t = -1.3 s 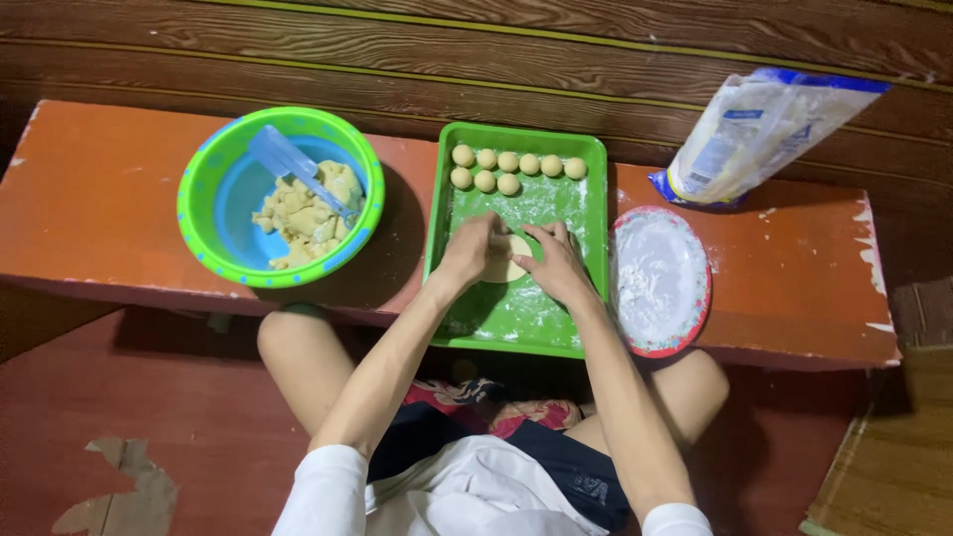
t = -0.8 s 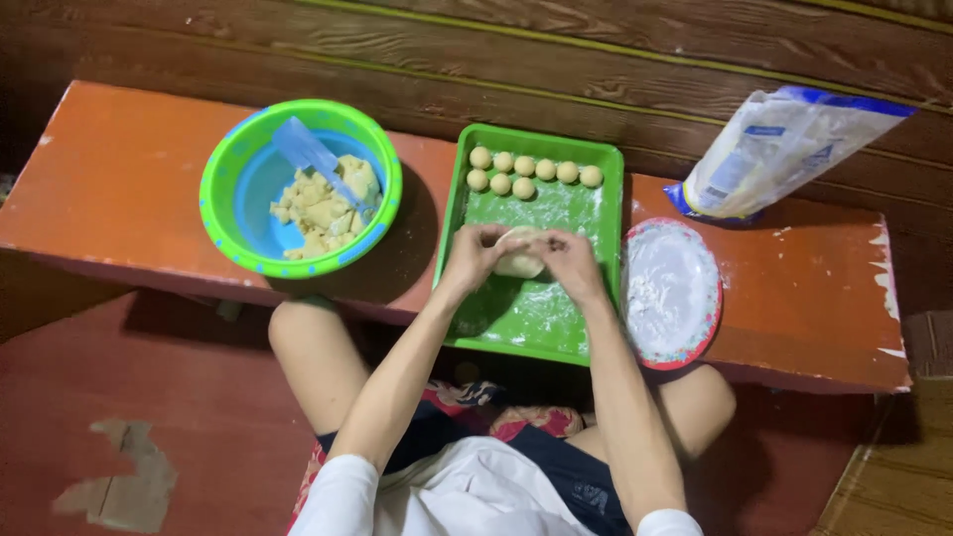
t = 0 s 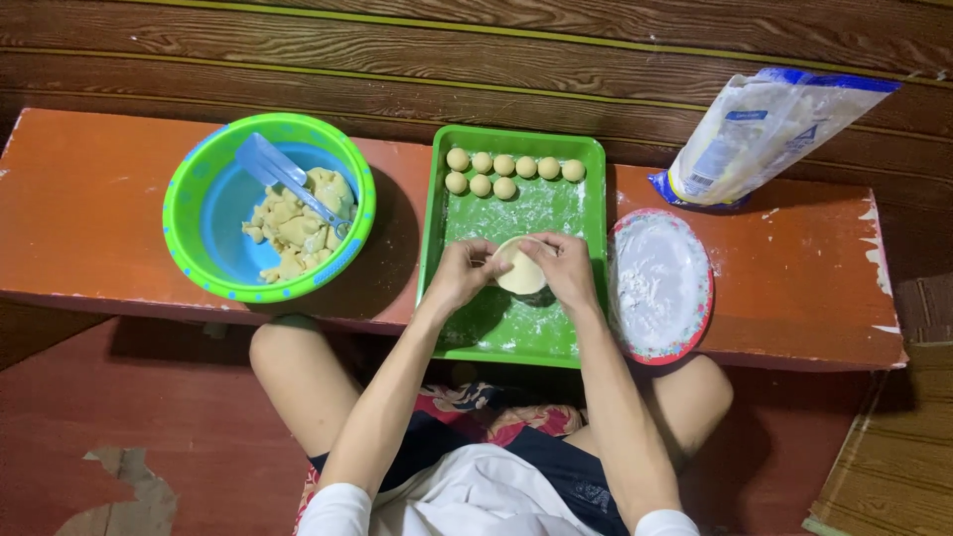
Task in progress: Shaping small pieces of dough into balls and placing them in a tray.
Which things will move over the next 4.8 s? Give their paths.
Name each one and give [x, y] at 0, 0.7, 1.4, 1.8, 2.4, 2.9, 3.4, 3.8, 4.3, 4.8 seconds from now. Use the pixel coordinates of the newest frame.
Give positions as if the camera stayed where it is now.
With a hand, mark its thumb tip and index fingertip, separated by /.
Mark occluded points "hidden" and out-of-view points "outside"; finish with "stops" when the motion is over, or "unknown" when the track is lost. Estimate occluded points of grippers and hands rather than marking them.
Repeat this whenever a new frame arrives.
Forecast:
right hand: [521, 242]/[523, 239] [521, 246]/[525, 243] [525, 261]/[528, 251] [531, 250]/[536, 241] [528, 246]/[532, 240] [532, 245]/[539, 235] [523, 265]/[528, 253] [532, 249]/[537, 241] stops

